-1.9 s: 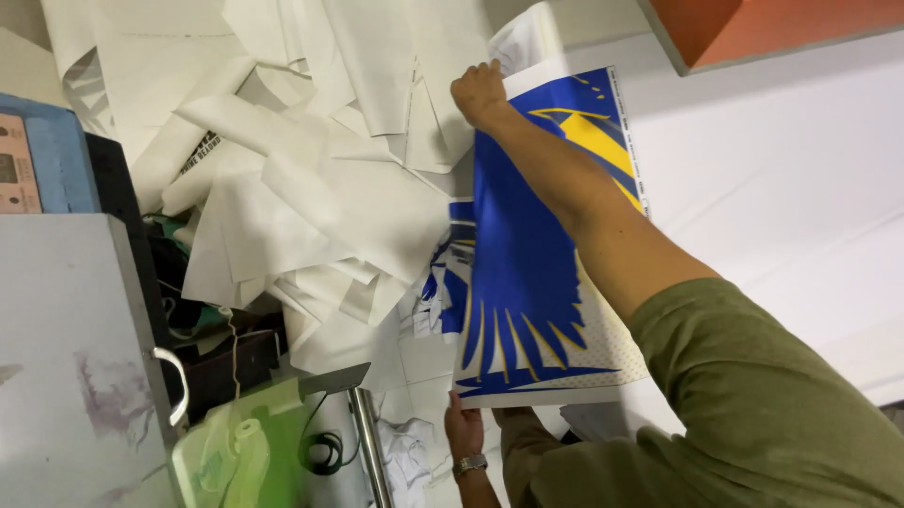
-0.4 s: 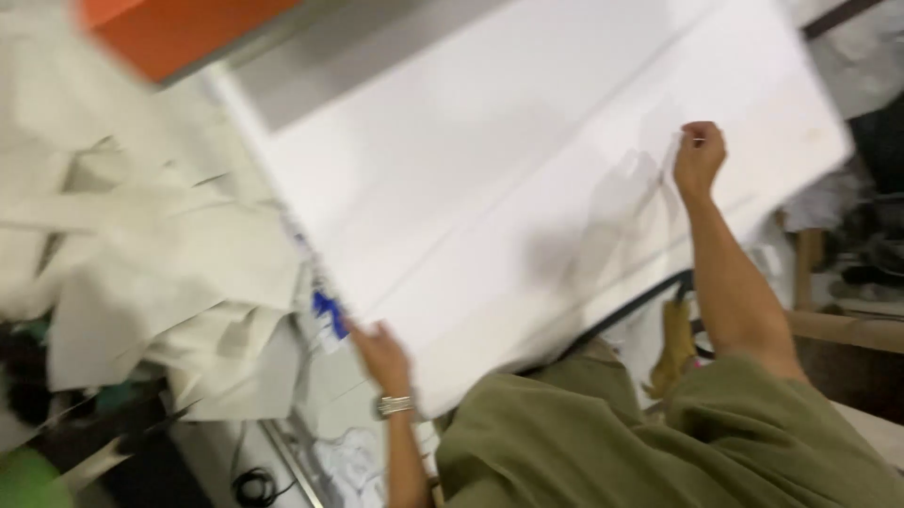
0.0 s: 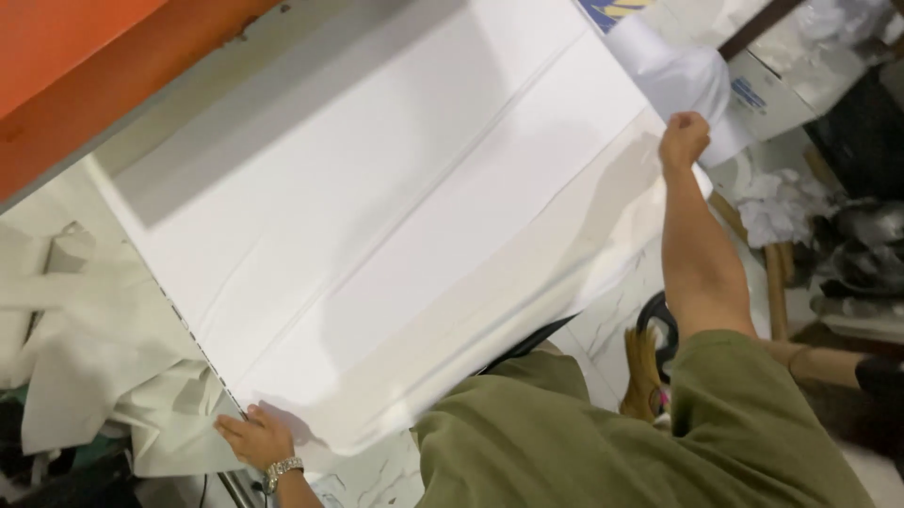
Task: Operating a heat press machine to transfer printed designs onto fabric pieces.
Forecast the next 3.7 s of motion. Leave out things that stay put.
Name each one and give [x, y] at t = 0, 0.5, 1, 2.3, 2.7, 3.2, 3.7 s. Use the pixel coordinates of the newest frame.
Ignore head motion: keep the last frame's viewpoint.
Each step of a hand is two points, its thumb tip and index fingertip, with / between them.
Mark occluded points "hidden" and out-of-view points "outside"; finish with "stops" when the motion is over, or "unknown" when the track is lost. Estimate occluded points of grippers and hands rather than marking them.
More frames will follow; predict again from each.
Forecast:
long white fabric with blue and yellow print: [388, 212] [427, 151] [448, 144] [391, 215] stops
left hand: [247, 407]/[214, 417] [265, 402]/[232, 418] [267, 405]/[235, 414] outside outside outside outside
right hand: [679, 116]/[676, 114] [656, 102]/[653, 101] [695, 142]/[693, 144] [433, 350]/[435, 343] [327, 474]/[327, 472] outside outside

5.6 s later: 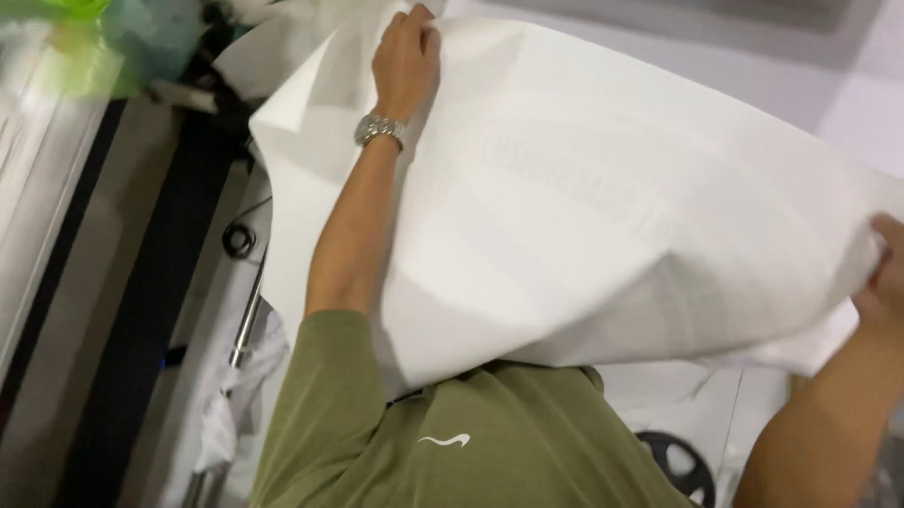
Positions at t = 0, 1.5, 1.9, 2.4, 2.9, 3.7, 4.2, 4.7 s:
transfer paper with blue design and lettering: [565, 205] [624, 117] [620, 117] [621, 133] [615, 142] [614, 155] [612, 155] [613, 140]
white padded sliding heat press tray: [734, 85] [734, 85] [734, 85] [734, 85] [734, 85] [734, 85] [734, 85] [713, 52]
left hand: [425, 32]/[431, 34] [446, 120]/[414, 106] [453, 107]/[423, 84] outside outside [435, 150]/[407, 135] [432, 150]/[403, 137] [433, 154]/[411, 132]
right hand: [839, 258]/[870, 218] [694, 185]/[700, 159] [729, 205]/[751, 182] [730, 219]/[752, 197] [729, 231]/[750, 209] [756, 255]/[767, 244] [749, 257]/[764, 246] [746, 265]/[767, 254]

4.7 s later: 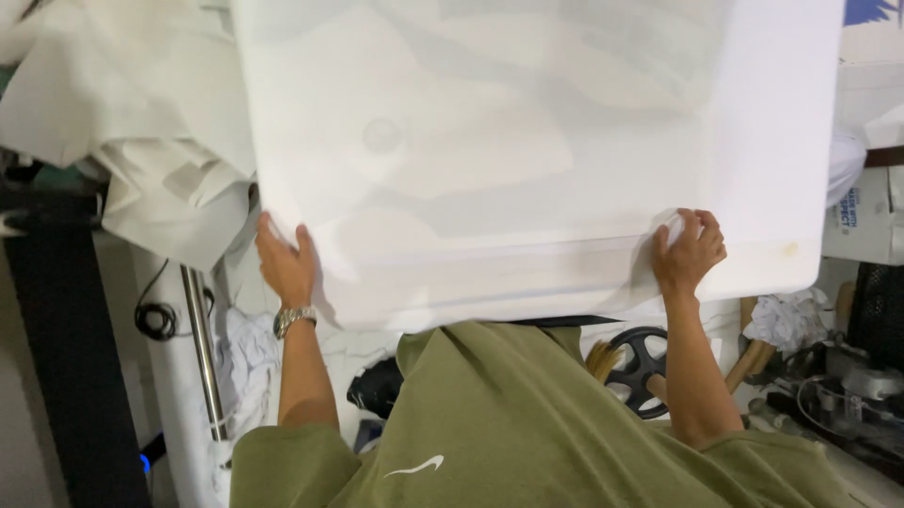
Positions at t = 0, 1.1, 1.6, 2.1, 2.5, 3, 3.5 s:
transfer paper with blue design and lettering: [494, 120] outside outside hidden hidden hidden hidden
white padded sliding heat press tray: [537, 127] [538, 22] outside [552, 37] [538, 15] stops
right hand: [665, 225]/[683, 211] [614, 134]/[597, 129] [615, 68]/[598, 61] [613, 68]/[595, 69] [597, 71]/[589, 74] outside [660, 13]/outside

